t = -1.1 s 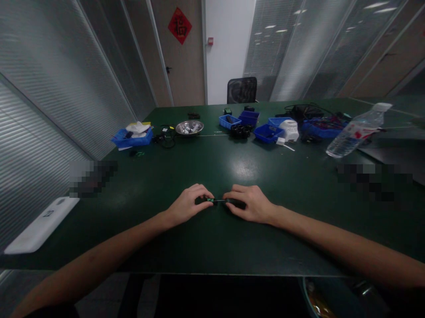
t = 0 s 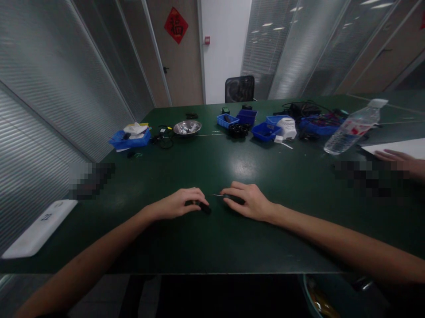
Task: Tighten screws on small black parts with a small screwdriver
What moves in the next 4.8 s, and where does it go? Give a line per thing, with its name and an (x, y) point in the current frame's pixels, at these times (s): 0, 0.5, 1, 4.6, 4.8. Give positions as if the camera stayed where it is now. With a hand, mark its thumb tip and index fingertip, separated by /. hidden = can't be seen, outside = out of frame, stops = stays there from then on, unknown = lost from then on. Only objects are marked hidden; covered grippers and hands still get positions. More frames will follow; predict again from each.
small black plastic part: (205, 207) (134, 166) (130, 168) (133, 167) (162, 164)
left hand: (202, 209)/(211, 208) (134, 169)/(136, 166) (123, 173)/(120, 173) (133, 166)/(133, 165) (163, 164)/(164, 161)

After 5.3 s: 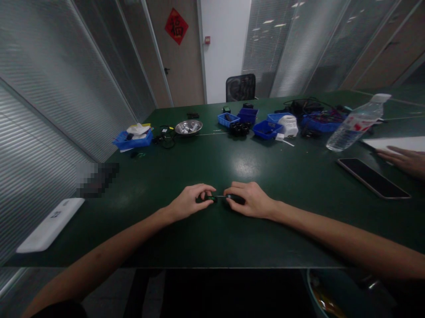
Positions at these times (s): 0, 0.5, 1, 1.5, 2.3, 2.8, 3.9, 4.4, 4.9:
small black-handled screwdriver: (230, 198) (230, 200) (230, 201) (228, 202) (234, 185) stops
small black plastic part: (211, 199) (211, 200) (210, 200) (210, 201) (211, 200) (214, 193) (129, 166) stops
left hand: (212, 203)/(217, 193) (213, 205)/(216, 201) (213, 205)/(215, 201) (214, 206)/(216, 201) (214, 206)/(217, 193) (215, 197)/(219, 191) (124, 169)/(127, 165) (122, 170)/(120, 171) (119, 163)/(116, 162)
right hand: (229, 200)/(224, 197) (229, 202)/(225, 199) (228, 203)/(223, 200) (226, 206)/(221, 200) (231, 186)/(227, 183) (232, 185)/(228, 183) (231, 187)/(227, 185) stops

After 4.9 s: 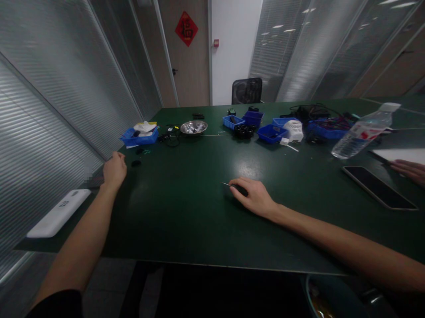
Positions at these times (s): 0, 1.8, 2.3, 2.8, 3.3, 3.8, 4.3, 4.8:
small black-handled screwdriver: (236, 187) (236, 188) (236, 188) (236, 188) (232, 196) (236, 190) (241, 183) (239, 183)
small black plastic part: (136, 163) (136, 163) (137, 163) (138, 162) (209, 194) (210, 196) (272, 243) (153, 163)
left hand: (125, 158)/(122, 158) (137, 162)/(136, 162) unknown
right hand: (232, 189)/(229, 186) (232, 189)/(228, 187) (232, 189)/(228, 186) (232, 190)/(228, 187) (230, 200)/(225, 196) (232, 192)/(228, 189) (236, 182)/(232, 183) (235, 182)/(231, 184)

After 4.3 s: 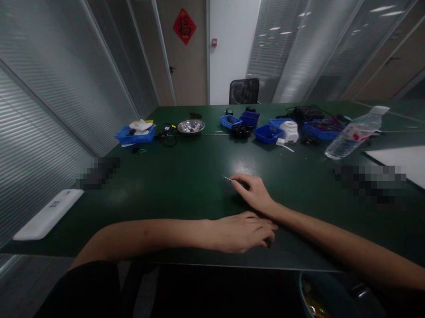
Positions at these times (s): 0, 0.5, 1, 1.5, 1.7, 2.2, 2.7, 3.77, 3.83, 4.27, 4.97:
small black plastic part: (268, 241) (149, 162) (131, 160) (131, 164) stops
left hand: (264, 247)/(273, 246) (151, 165)/(153, 161) (128, 160)/(132, 157) (124, 164)/(123, 162) (124, 164)/(123, 165) (128, 158)/(128, 158) (126, 158)/(126, 156) (132, 163)/(129, 162) (132, 163)/(129, 162) unknown

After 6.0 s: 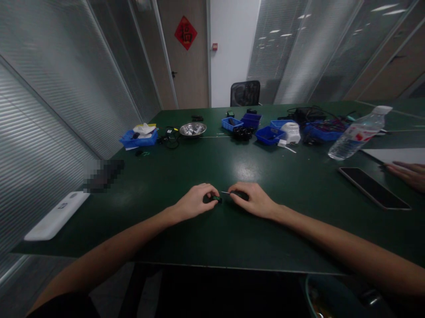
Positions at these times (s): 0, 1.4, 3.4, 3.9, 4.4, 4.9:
small black plastic part: (214, 199) (211, 199) (141, 164) stops
left hand: (218, 203)/(220, 199) (216, 205)/(219, 200) (131, 165)/(130, 166) (139, 160)/(138, 158) (142, 163)/(141, 160) (141, 165)/(140, 162)

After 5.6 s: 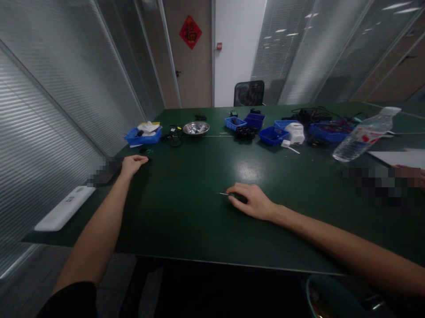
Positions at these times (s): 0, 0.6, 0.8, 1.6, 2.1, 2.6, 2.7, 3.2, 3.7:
small black plastic part: (147, 161) (188, 169) (213, 190) (215, 195) (214, 195) (216, 196) (217, 196) (189, 169) (138, 158)
left hand: (149, 161)/(146, 159) (188, 170)/(189, 168) (216, 193)/(217, 190) (217, 199)/(219, 196) (218, 200)/(219, 196) (221, 202)/(222, 197) (220, 203)/(222, 197) (191, 171)/(191, 168) (139, 158)/(135, 158)

